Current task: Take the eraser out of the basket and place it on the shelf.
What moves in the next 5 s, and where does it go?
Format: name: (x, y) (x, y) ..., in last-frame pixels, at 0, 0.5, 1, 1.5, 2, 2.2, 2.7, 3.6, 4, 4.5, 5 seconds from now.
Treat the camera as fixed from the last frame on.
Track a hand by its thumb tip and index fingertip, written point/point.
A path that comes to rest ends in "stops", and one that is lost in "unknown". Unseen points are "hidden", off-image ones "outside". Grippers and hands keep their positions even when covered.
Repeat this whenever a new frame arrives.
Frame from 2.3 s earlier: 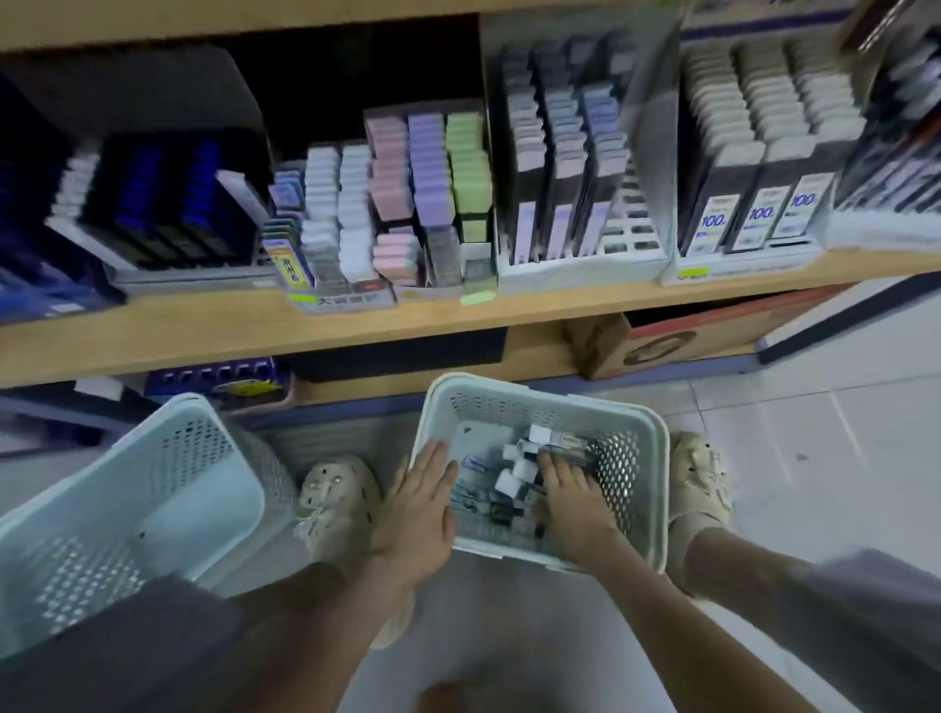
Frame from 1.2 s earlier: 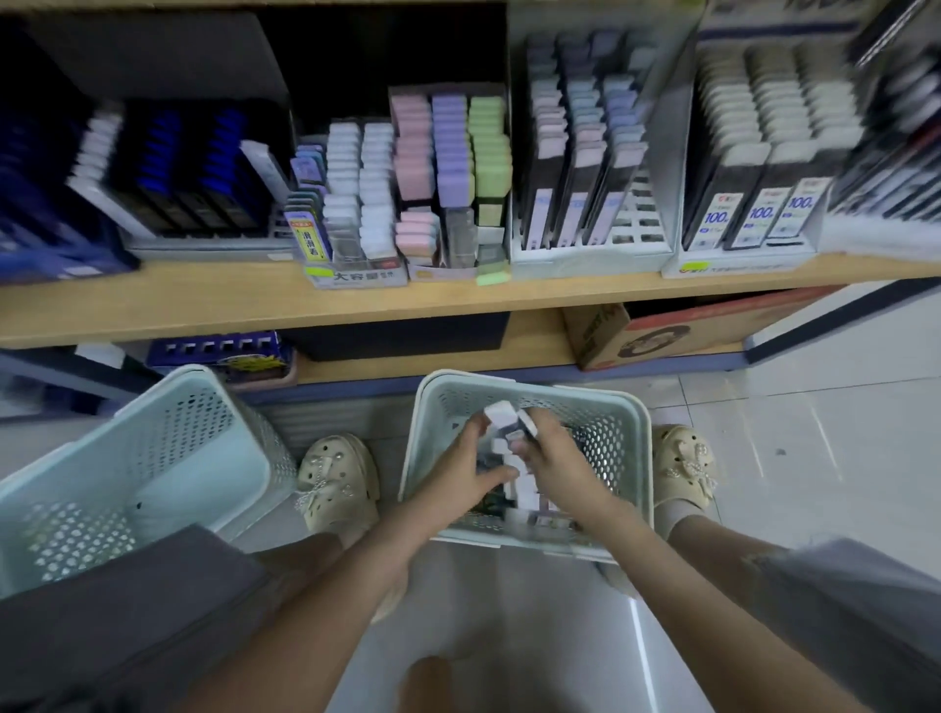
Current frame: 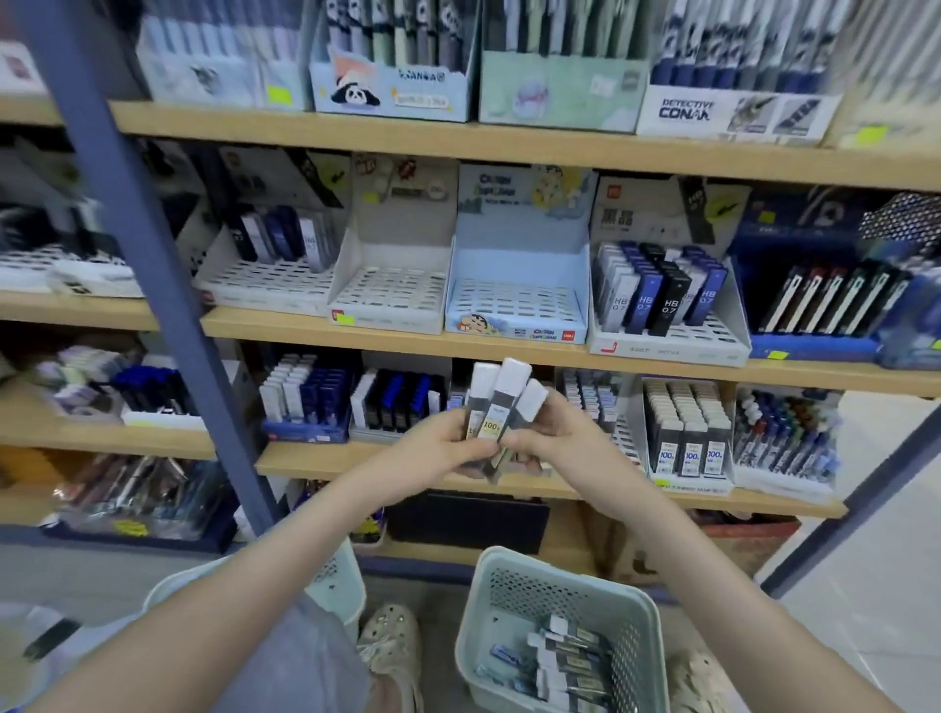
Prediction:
white-capped pencil lead case: (522, 415) (409, 271) (379, 236) (382, 230) (377, 228) (372, 234) (366, 238) hidden hidden hidden hidden
white-capped pencil lead case: (503, 401) (346, 247) (291, 235) (305, 238) (305, 237) (305, 238) (307, 238) (381, 232) (372, 240) (374, 246) (348, 244)
white-capped pencil lead case: (479, 400) (311, 248) (265, 240) (276, 240) (276, 238) (275, 240) (278, 240) (289, 244) (288, 244) (289, 244) (327, 212)
left hand: (498, 442)/(508, 433) (352, 286)/(361, 284) (307, 266)/(312, 261) (317, 267)/(321, 264) (317, 265)/(321, 260) (318, 268)/(322, 262) (319, 268)/(325, 263) (325, 274)/(327, 275) (325, 272)/(327, 273) (326, 272)/(328, 273) (336, 257)/(327, 239)
right hand: (500, 434)/(498, 401) (403, 263)/(404, 250) (376, 231)/(381, 227) (378, 223)/(392, 235) (383, 222)/(378, 190) (383, 226)/(373, 201) (364, 229)/(368, 206) (376, 225)/(386, 215) (367, 233)/(363, 203) (376, 243)/(364, 215) (341, 201)/(342, 191)

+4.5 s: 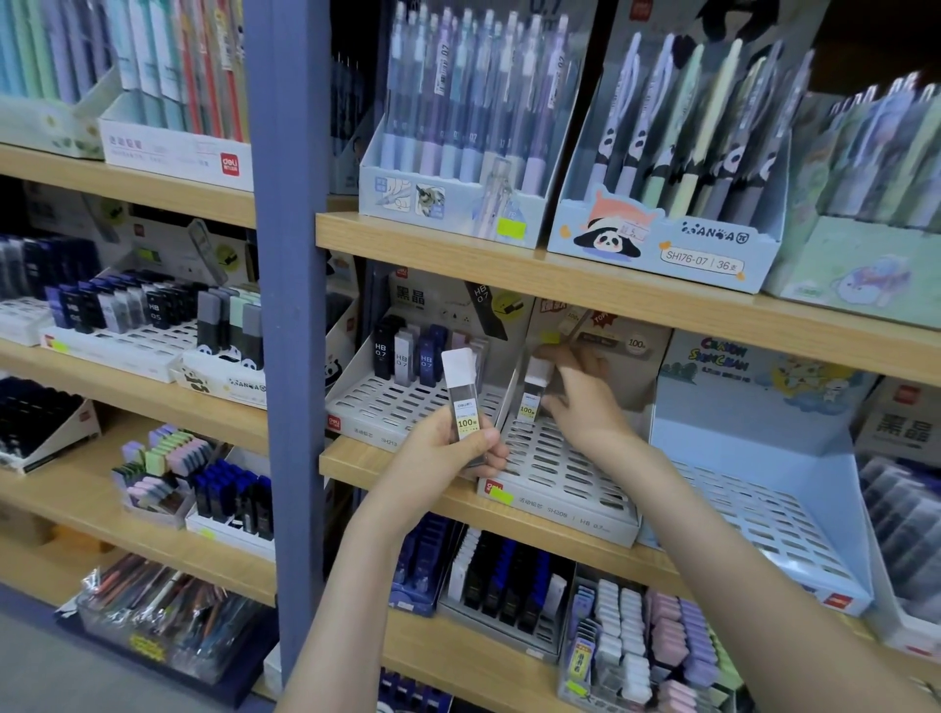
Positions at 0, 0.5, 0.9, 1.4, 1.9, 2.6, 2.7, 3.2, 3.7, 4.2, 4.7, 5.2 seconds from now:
white-capped pencil lead case: (463, 397) (528, 371) (545, 381) (535, 385) (530, 391) stops
left hand: (495, 434)/(497, 436) (513, 420)/(504, 393) (505, 449)/(510, 447) (509, 452)/(510, 459) (508, 452)/(507, 450) (566, 514)/(567, 500) (642, 609)/(645, 580) outside outside outside outside outside
right hand: (543, 392)/(533, 356) (537, 353)/(543, 342) (552, 364)/(555, 359) (540, 365)/(538, 346) (543, 392)/(541, 360) (626, 478)/(620, 411) (696, 580)/(680, 516) outside outside outside outside outside

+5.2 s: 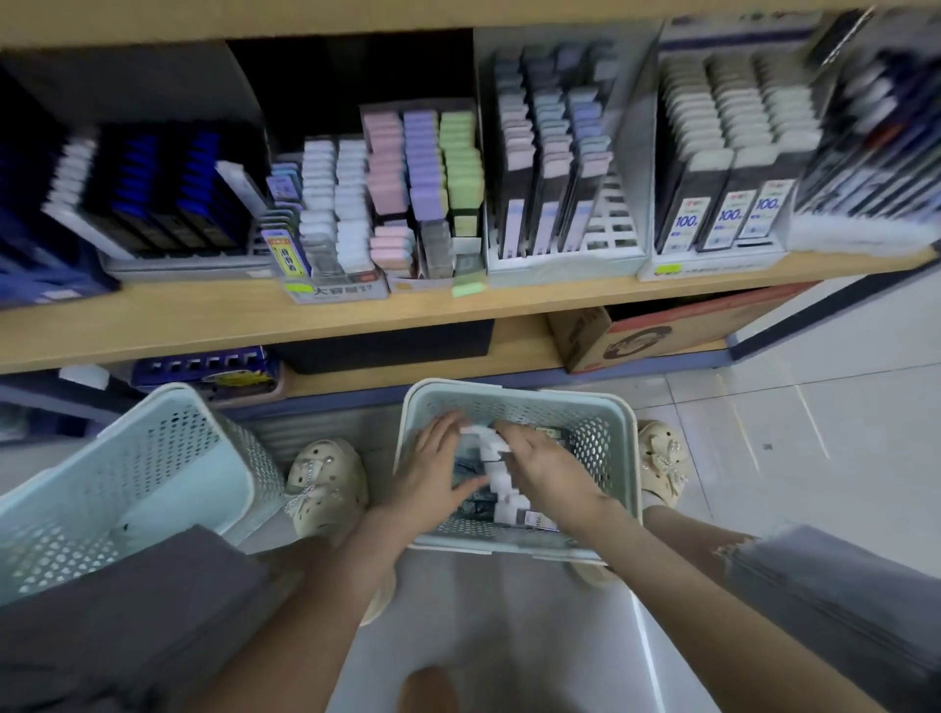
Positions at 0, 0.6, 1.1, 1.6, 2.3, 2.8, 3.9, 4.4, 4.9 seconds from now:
white-capped pencil lead case: hidden (484, 399) (160, 201) hidden hidden outside hidden hidden hidden
white-capped pencil lead case: hidden (442, 360) outside hidden hidden hidden hidden hidden hidden
left hand: (487, 465)/(468, 418) (469, 443)/(472, 374) (33, 243)/(34, 196) unknown
right hand: (509, 475)/(493, 426) (453, 411)/(459, 379) (130, 155)/(74, 71) unknown

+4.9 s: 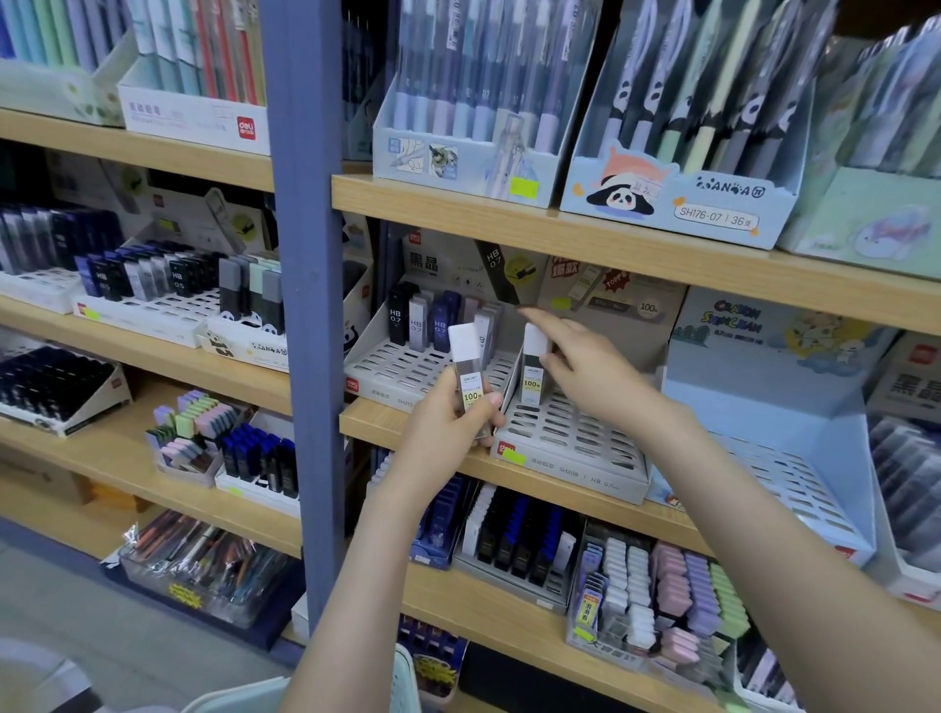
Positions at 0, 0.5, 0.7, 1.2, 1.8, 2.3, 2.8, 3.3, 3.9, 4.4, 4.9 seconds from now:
white-capped pencil lead case: (469, 369) (480, 373) (512, 381) (549, 364) (533, 376) (528, 369) stops
left hand: (496, 390)/(496, 384) (507, 395)/(506, 388) (533, 412)/(538, 391) (524, 443)/(512, 421) (526, 446)/(521, 424) (539, 465)/(533, 430) outside outside outside outside outside
right hand: (547, 350)/(517, 304) (534, 361)/(531, 310) (508, 366)/(500, 335) (553, 344)/(551, 317) (544, 369)/(536, 324) (600, 416)/(604, 351) outside outside outside outside outside

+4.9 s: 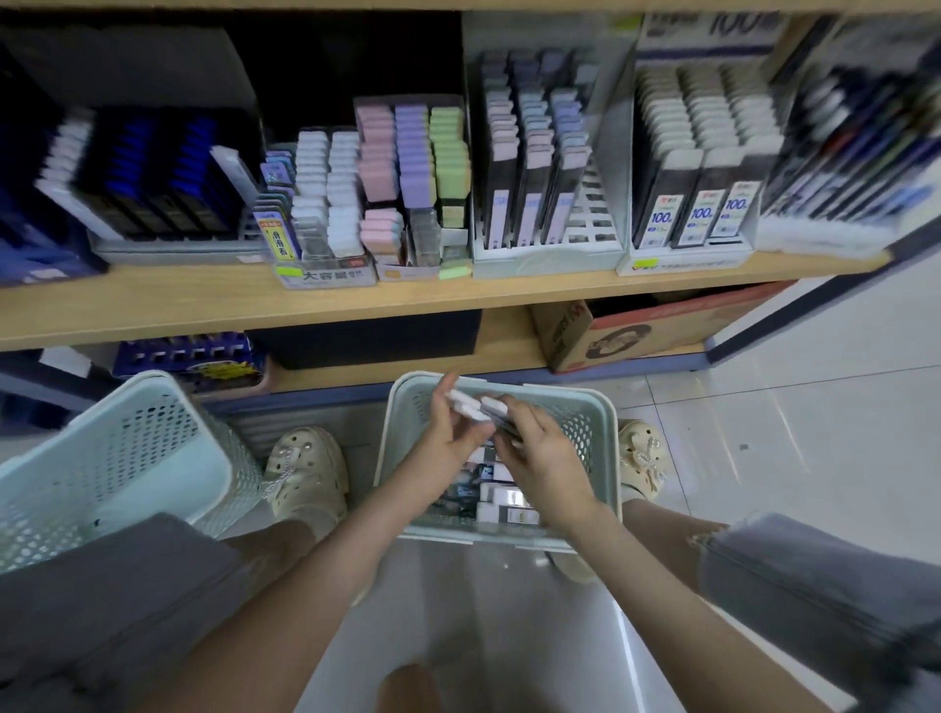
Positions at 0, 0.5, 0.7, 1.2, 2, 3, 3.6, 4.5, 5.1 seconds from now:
white-capped pencil lead case: hidden hidden hidden (310, 320) (75, 83) hidden outside hidden hidden
white-capped pencil lead case: (488, 415) (410, 424) (333, 438) outside hidden hidden hidden hidden hidden
white-capped pencil lead case: hidden hidden hidden (281, 399) outside outside outside hidden hidden
left hand: (489, 421)/(464, 369) (448, 408)/(452, 367) (408, 413)/(426, 355) (250, 320)/(303, 298) outside unknown
right hand: (494, 432)/(492, 399) (420, 432)/(422, 361) (373, 424)/(378, 325) (281, 335)/(244, 278) (24, 68)/outside unknown

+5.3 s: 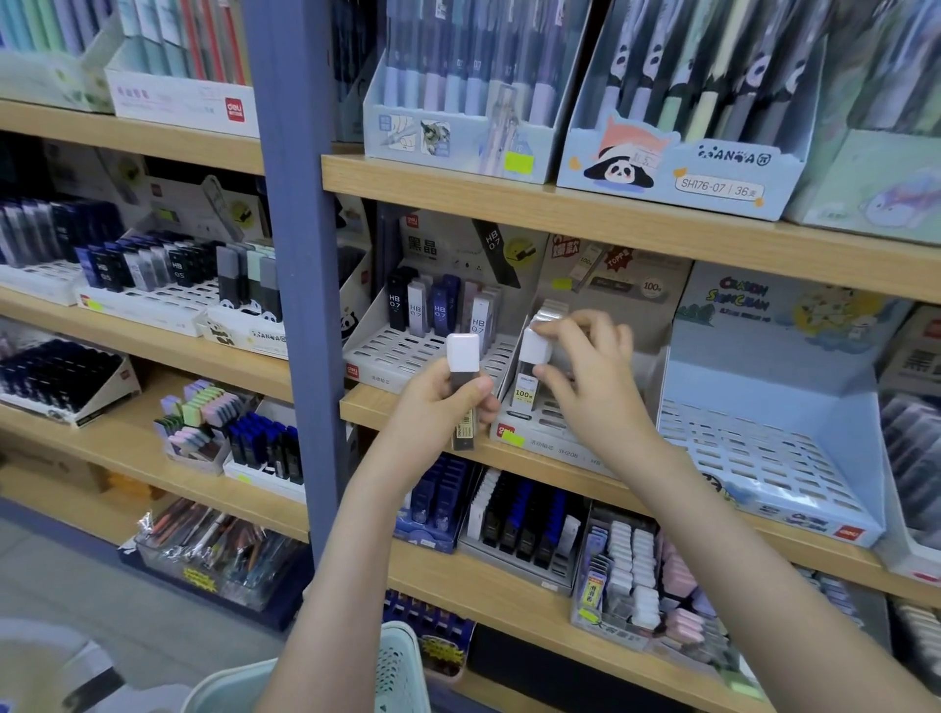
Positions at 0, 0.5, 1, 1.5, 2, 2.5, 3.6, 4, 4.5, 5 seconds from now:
white-capped pencil lead case: (529, 372) (536, 350) (536, 350) hidden hidden hidden hidden hidden hidden hidden
white-capped pencil lead case: (465, 390) (534, 368) (551, 372) (531, 374) (528, 377) (528, 377) hidden hidden hidden hidden
left hand: (486, 377)/(490, 380) (531, 386)/(533, 388) (542, 422)/(510, 378) (545, 429)/(507, 378) (538, 429)/(505, 383) outside outside outside outside outside
right hand: (542, 361)/(535, 329) (511, 364)/(524, 362) (566, 351)/(546, 316) (544, 367)/(525, 323) (537, 405)/(539, 327) outside outside outside outside outside

